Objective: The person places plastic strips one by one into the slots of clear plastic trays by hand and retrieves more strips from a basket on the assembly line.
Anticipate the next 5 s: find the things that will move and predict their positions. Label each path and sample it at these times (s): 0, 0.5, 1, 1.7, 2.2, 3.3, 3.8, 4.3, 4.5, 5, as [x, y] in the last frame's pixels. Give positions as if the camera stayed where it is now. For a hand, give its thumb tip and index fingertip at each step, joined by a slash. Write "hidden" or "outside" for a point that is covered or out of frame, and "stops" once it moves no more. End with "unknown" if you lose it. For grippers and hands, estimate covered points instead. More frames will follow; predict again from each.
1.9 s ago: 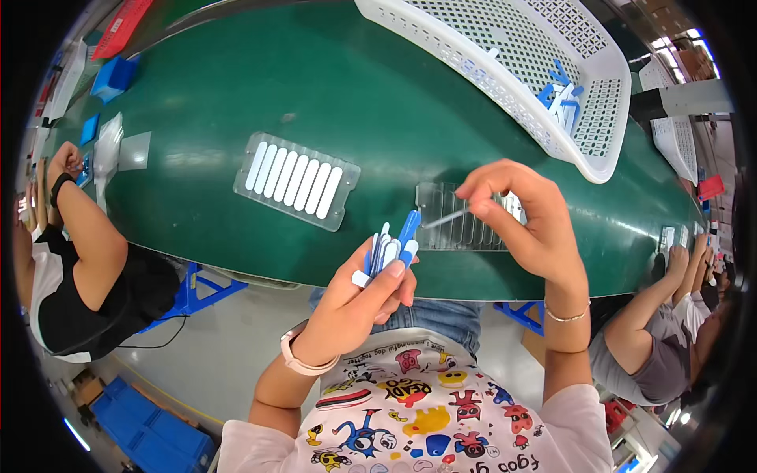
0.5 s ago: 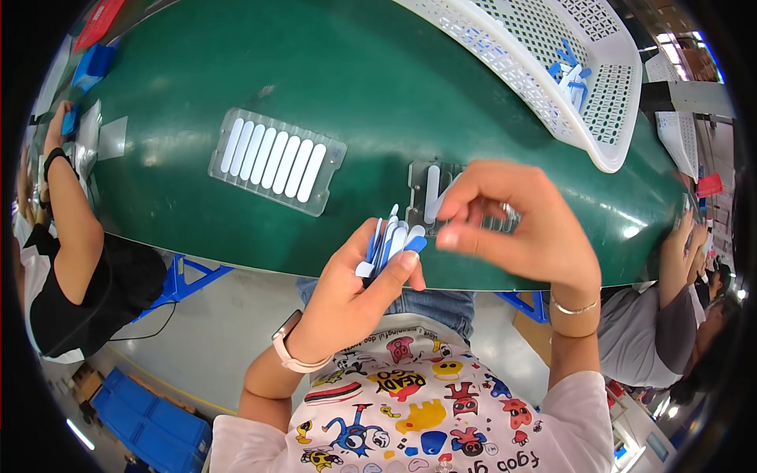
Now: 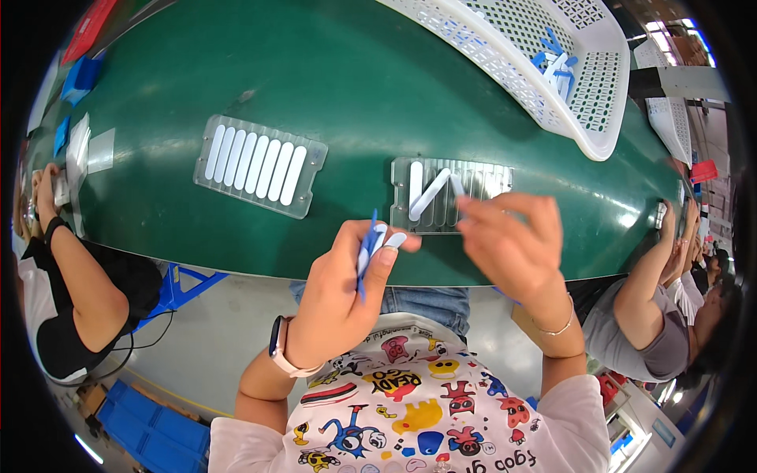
bunch of blue and white strips: [374, 248] [403, 261] [360, 234] [376, 245] [333, 214] [369, 235] [400, 249] [407, 248] [406, 239] [407, 237]
blue and white plastic strip: [458, 189] [446, 188] [440, 193] stops
left hand: [389, 251]/[387, 236] [407, 263]/[408, 233] [382, 232]/[388, 230] [402, 252]/[410, 246] [359, 216]/[372, 212] [364, 220]/[406, 230] [425, 251]/[424, 252] [429, 256]/[423, 245] [426, 251]/[418, 246] [423, 246]/[422, 244]
right hand: [474, 229]/[480, 228] [449, 236]/[454, 212] [452, 243]/[462, 196] [425, 267]/[426, 243] [468, 225]/[475, 225] [462, 205]/[468, 135] [436, 234]/[435, 226] [463, 215]/[443, 222] [460, 218]/[444, 218] [468, 223]/[451, 212]

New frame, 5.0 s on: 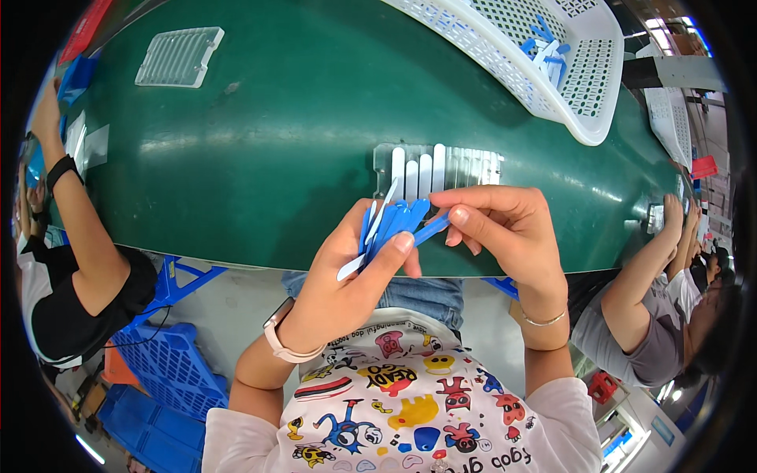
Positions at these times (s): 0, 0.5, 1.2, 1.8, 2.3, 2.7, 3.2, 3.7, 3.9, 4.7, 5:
bunch of blue and white strips: [388, 226] [383, 224] [390, 237] [405, 238] [390, 229] [381, 219] [390, 231] [392, 233] [398, 243] [419, 266] [488, 257]
blue and white plastic strip: [433, 228] [460, 196] [448, 183] stops
blue and white plastic strip: hidden hidden hidden [463, 232] [487, 194] [464, 191] [460, 184] stops
blue and white plastic strip: hidden hidden hidden hidden hidden [426, 233] [489, 213] [471, 182] stops
left hand: [404, 235]/[405, 233] [403, 233]/[405, 229] [409, 247]/[407, 239] [425, 247]/[424, 248] [409, 242]/[415, 239] [391, 222]/[403, 220] [405, 237]/[412, 234] [404, 240]/[413, 235] [415, 250]/[414, 243] [430, 278]/[423, 277] [484, 287]/[480, 265]
right hand: [452, 211]/[434, 200] [488, 196]/[484, 180] [449, 220]/[454, 194] [471, 228]/[465, 217] [512, 200]/[514, 189] [472, 229]/[471, 215] [490, 220]/[499, 207] [459, 246]/[480, 200] [450, 261]/[460, 224] [478, 222]/[480, 190] [484, 215]/[485, 176]

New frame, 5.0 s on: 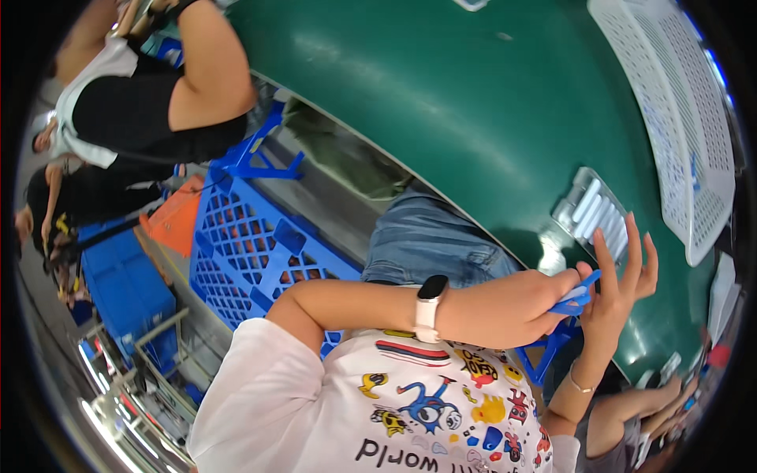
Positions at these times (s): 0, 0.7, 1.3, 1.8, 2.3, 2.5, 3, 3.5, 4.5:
bunch of blue and white strips: [575, 296] [533, 266] [516, 157] [511, 204] [500, 224] [497, 197] [365, 80] [366, 68] [332, 101]
clear slotted plastic tray: [594, 215] [594, 215] [594, 215] [594, 215] [594, 215] [567, 172] outside outside outside
left hand: [559, 319]/[564, 299] [531, 290]/[530, 276] [491, 177]/[511, 140] [488, 200]/[503, 180] [472, 205]/[501, 199] [473, 196]/[503, 179] [368, 86]/[368, 84] [374, 75]/[377, 82] [338, 105]/[346, 111]
right hand: [585, 262]/[603, 233] [530, 225]/[556, 180] [517, 173]/[548, 124] [500, 212]/[531, 171] [549, 235]/[584, 190] [557, 229]/[599, 182] [481, 34]/outside [705, 277]/[726, 239] unknown

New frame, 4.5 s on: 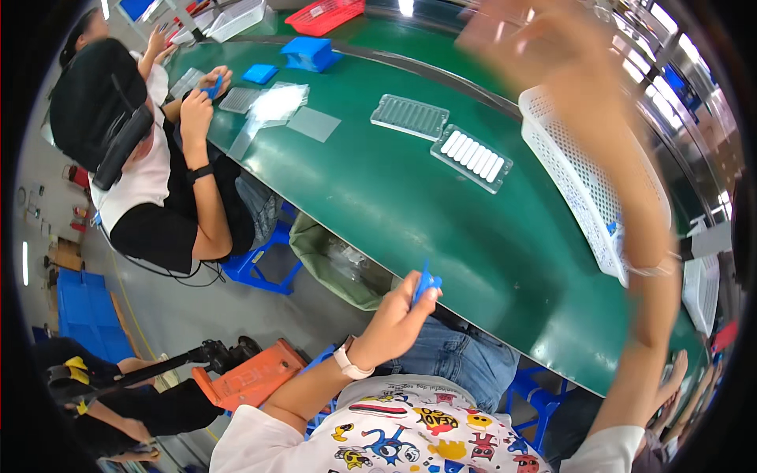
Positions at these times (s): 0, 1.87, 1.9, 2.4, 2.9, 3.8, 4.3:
bunch of blue and white strips: [425, 286] hidden hidden [556, 328] [581, 351] stops
left hand: [434, 292]/[434, 293] [571, 331]/[562, 335] [575, 331]/[567, 333] [565, 332]/[560, 328] [591, 363]/[584, 363] [591, 355]/[583, 365] [585, 355]/[577, 363]
right hand: [450, 64]/[454, 13] [532, 368]/[539, 363] [534, 367]/[542, 362] [545, 380]/[549, 374] [563, 415]/[564, 404] [599, 356]/[598, 349] [600, 359]/[601, 354]

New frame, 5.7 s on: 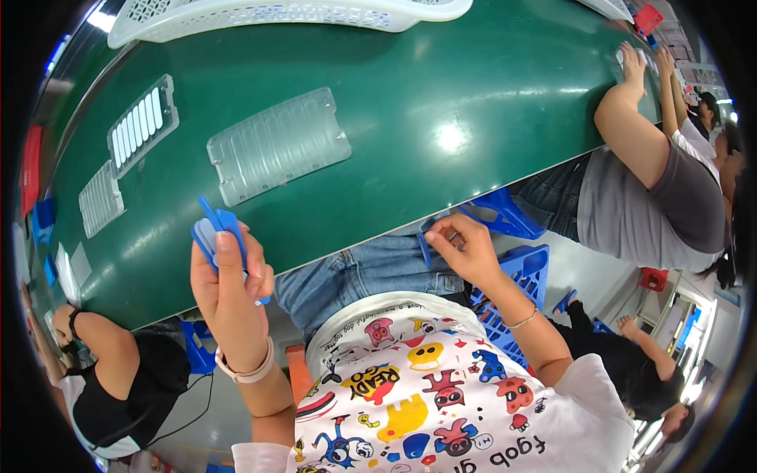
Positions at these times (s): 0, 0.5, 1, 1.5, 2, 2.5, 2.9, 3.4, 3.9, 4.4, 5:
bunch of blue and white strips: [220, 236] [207, 222] [237, 230] [260, 228] [259, 225] [263, 227] [267, 225] [266, 222] [259, 217] [249, 215] [245, 221]
blue and white plastic strip: [425, 247] [401, 258] [324, 119] [316, 127] [316, 127] [316, 127] [325, 132] [310, 132] stops
blue and white plastic strip: hidden hidden hidden hidden hidden hidden hidden [283, 184] [301, 133] [289, 142] [289, 142]
blue and white plastic strip: hidden hidden hidden hidden hidden hidden hidden [315, 226] [296, 204] [278, 205] [286, 146]
left hand: [218, 233]/[242, 222] [210, 222]/[229, 216] [236, 227]/[258, 224] [262, 227]/[280, 226] [258, 223]/[287, 208] [274, 223]/[287, 218] [280, 222]/[292, 219] [274, 224]/[298, 221] [269, 218]/[282, 205] [259, 215]/[277, 203] [255, 217]/[267, 210]
right hand: [435, 236]/[435, 231] [405, 255]/[397, 253] [332, 105]/[324, 90] [299, 226]/[263, 212] [333, 112]/[317, 103] [324, 121]/[304, 91] [344, 126]/[320, 94] [296, 162]/[283, 152] [310, 124]/[298, 100] [288, 186]/[270, 179] [279, 131]/[257, 112]

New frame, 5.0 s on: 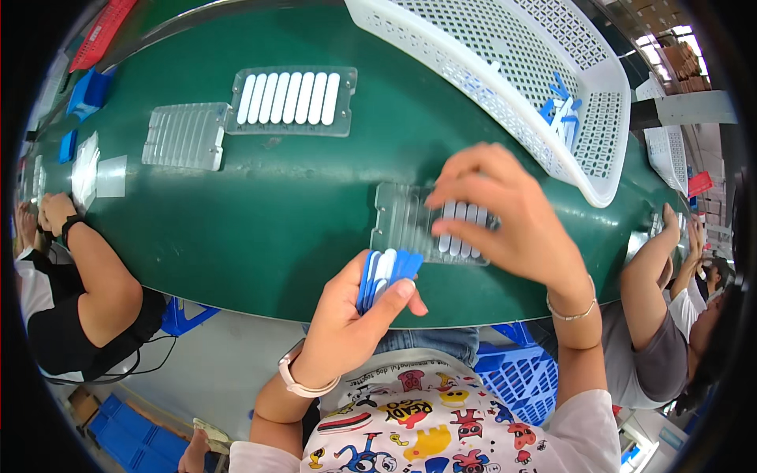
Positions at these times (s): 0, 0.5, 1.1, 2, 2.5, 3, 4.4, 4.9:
bunch of blue and white strips: [386, 274] [375, 265] [384, 270] [370, 264] [362, 273] [367, 277] [358, 285] [365, 280]
left hand: [406, 280]/[409, 273] [392, 273]/[400, 270] [407, 280]/[415, 273] [384, 272]/[397, 266] [381, 278]/[388, 277] [391, 279]/[394, 284] [360, 279]/[388, 278] [377, 278]/[397, 277]
right hand: [452, 214]/[446, 188] [466, 221]/[464, 209] [448, 225]/[449, 194] [438, 217]/[448, 204] [463, 227]/[473, 193] [449, 225]/[444, 186] [423, 203]/[424, 191] [423, 267]/[423, 252]

